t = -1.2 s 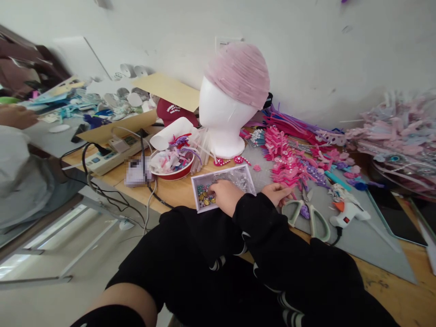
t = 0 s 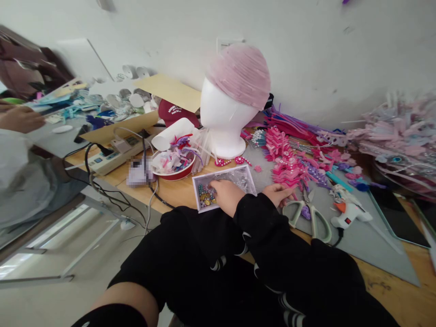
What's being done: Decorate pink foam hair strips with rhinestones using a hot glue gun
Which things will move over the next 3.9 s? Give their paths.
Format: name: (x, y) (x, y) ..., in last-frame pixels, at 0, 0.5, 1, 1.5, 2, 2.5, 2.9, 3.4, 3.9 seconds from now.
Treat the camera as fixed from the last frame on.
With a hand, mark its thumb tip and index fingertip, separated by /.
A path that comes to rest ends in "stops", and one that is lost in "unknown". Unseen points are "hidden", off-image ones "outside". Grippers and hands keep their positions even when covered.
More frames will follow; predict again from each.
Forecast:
small rhinestone: hidden hidden hidden hidden hidden hidden hidden (212, 177) (282, 172)
left hand: (291, 189)/(291, 195) (292, 189)/(292, 194) (292, 190)/(292, 194) (292, 190)/(292, 194) (292, 189)/(292, 194) (291, 189)/(292, 193) (292, 189)/(293, 193) (287, 186)/(289, 189) (292, 179)/(288, 182)
right hand: (217, 193)/(208, 189) (217, 193)/(211, 189) (216, 192)/(210, 190) (214, 191)/(209, 192) (212, 191)/(209, 195) (216, 194)/(212, 195) (213, 195)/(213, 192) (213, 189)/(211, 187) (283, 173)/(283, 170)

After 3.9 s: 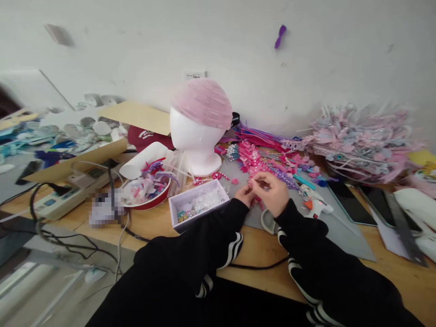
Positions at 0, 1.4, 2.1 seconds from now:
right hand: (252, 183)/(252, 181) (330, 193)/(329, 195) unknown

